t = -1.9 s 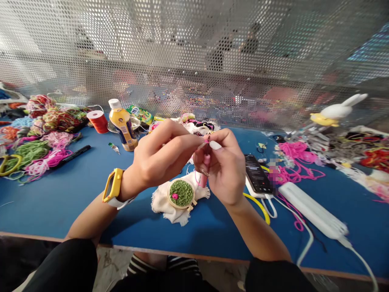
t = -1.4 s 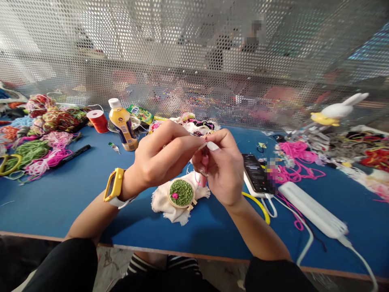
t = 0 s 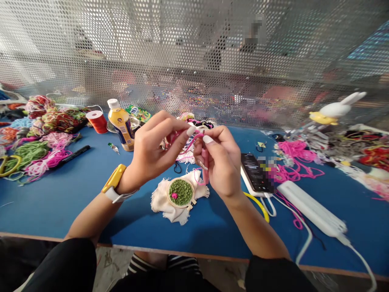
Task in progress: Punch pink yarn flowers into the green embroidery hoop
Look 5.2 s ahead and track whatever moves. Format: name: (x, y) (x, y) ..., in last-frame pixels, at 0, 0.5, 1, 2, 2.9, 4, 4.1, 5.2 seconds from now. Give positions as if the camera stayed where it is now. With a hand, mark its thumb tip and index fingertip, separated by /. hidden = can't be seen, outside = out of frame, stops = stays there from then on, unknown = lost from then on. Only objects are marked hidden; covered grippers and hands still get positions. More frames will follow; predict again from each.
pink punch needle: (205, 161) (202, 168) (202, 168) (209, 165) (200, 155) hidden hidden hidden
pink yarn strand: (198, 133) (197, 130) (207, 133) (204, 151) (195, 129) (195, 131) stops
left hand: (194, 132)/(191, 134) (198, 128)/(188, 138) (199, 133)/(191, 142) (208, 142)/(202, 146) (198, 128)/(192, 134) (196, 131)/(189, 139) (195, 130)/(187, 138) (201, 131)/(188, 139)
right hand: (204, 135)/(204, 140) (196, 138)/(204, 123) (195, 135)/(220, 98) (200, 132)/(225, 129) (197, 130)/(191, 121) (193, 136)/(192, 130) (193, 136)/(191, 130) (192, 139)/(190, 133)

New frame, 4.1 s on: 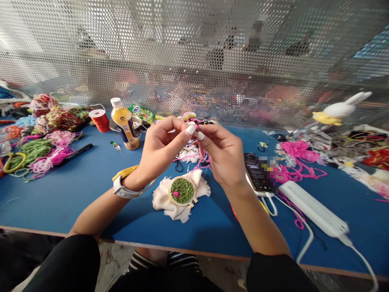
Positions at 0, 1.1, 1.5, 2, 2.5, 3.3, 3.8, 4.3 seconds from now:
pink punch needle: hidden hidden hidden hidden hidden (194, 145) (196, 159) (184, 169)
pink yarn strand: (197, 130) (195, 132) (195, 132) (193, 135) (173, 135) (187, 161) (177, 175) (148, 175)
left hand: (198, 128)/(190, 136) (203, 129)/(191, 138) (200, 129)/(193, 125) (194, 133)/(191, 133) (165, 111)/(164, 115) (189, 127)/(199, 140) (176, 166)/(174, 176) (177, 174)/(179, 178)
right hand: (195, 135)/(194, 129) (194, 137)/(193, 131) (195, 137)/(193, 132) (193, 138)/(189, 139) (182, 151)/(178, 148) (201, 130)/(205, 126) (209, 150)/(216, 150) (194, 156)/(191, 155)

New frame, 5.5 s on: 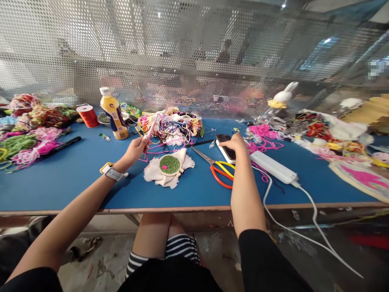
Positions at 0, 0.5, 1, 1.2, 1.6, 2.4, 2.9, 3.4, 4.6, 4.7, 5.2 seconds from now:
pink punch needle: (150, 131) (150, 132) (157, 135) (164, 142) (165, 143) (158, 158) stops
pink yarn strand: (159, 151) (152, 153) (154, 155) (159, 155) (158, 153) (145, 156) (143, 156) stops
left hand: (150, 136)/(150, 145) (149, 136)/(151, 145) (154, 139)/(154, 148) (158, 146)/(158, 151) (153, 145)/(156, 144) (153, 139)/(153, 142) (141, 135)/(143, 138) (135, 133)/(139, 135) (127, 133)/(130, 134) stops
right hand: (218, 146)/(236, 134) (216, 149)/(232, 134) (206, 146)/(225, 129) (199, 130)/(207, 121) (174, 141)/(176, 133) (160, 166)/(160, 171) (161, 164)/(163, 169) stops

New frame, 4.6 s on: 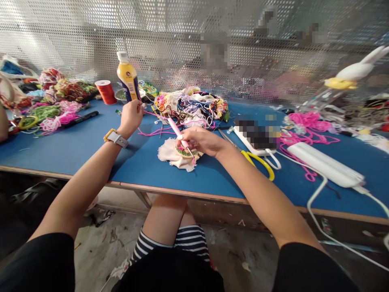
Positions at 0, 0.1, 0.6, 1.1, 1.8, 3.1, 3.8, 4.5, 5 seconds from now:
pink punch needle: (177, 132) (177, 132) (177, 133) (229, 117) (235, 142) (203, 167) (202, 167) (193, 164) (199, 170)
pink yarn strand: (154, 132) (154, 132) (154, 132) (176, 131) (183, 125) (177, 128) (177, 128) (180, 128) (180, 127)
embroidery hoop with green stitching on white cloth: (185, 150) (185, 150) (185, 150) (185, 150) (176, 133) (161, 142) stops
left hand: (142, 108)/(145, 109) (141, 108)/(145, 109) (140, 107)/(143, 108) (165, 113)/(161, 123) (175, 133)/(177, 139) (170, 135)/(173, 142) (171, 137)/(174, 142) stops
right hand: (182, 140)/(184, 145) (182, 140)/(184, 146) (182, 141)/(183, 145) (209, 110)/(213, 113) (209, 133)/(213, 135) (185, 160)/(183, 162) (184, 157)/(184, 161) (173, 154)/(178, 161) (182, 159)/(181, 162)

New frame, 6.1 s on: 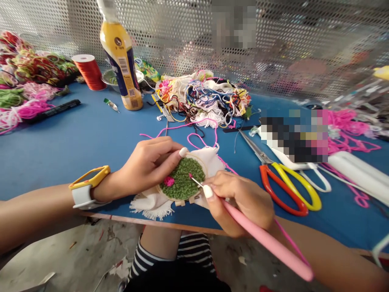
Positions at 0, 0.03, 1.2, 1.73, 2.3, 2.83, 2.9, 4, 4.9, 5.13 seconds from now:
pink punch needle: (255, 230) (256, 230) hidden (230, 219) (238, 223) (248, 226) (245, 228) (240, 223) (255, 230) (254, 225)

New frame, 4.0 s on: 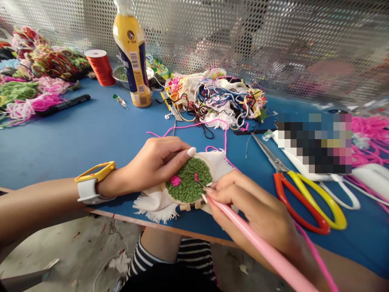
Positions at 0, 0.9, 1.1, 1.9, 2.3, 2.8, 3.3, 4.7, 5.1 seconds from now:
pink punch needle: (255, 239) (273, 249) (272, 243) (235, 232) (254, 188) (258, 173) (252, 188) (253, 203) (299, 209)
pink yarn strand: (225, 144) (229, 142) (229, 139) (231, 141) (253, 140) (257, 144) (252, 141) (246, 140) (247, 139)
embroidery hoop with green stitching on white cloth: (189, 180) (189, 182) (189, 181) (191, 185) (201, 170) (212, 164) (206, 164) (207, 171) (206, 170)
left hand: (194, 153)/(193, 160) (192, 156)/(195, 159) (192, 155)/(195, 158) (192, 159)/(195, 163) (212, 145)/(203, 150) (222, 141)/(206, 152) (215, 139)/(197, 153) (209, 147)/(201, 159) (205, 145)/(193, 158)
right hand: (212, 195)/(213, 211) (211, 196)/(223, 210) (213, 197)/(224, 211) (191, 188)/(211, 210) (217, 178)/(217, 181) (225, 170)/(237, 179) (225, 177)/(226, 179) (222, 180)/(226, 192) (243, 181)/(259, 195)

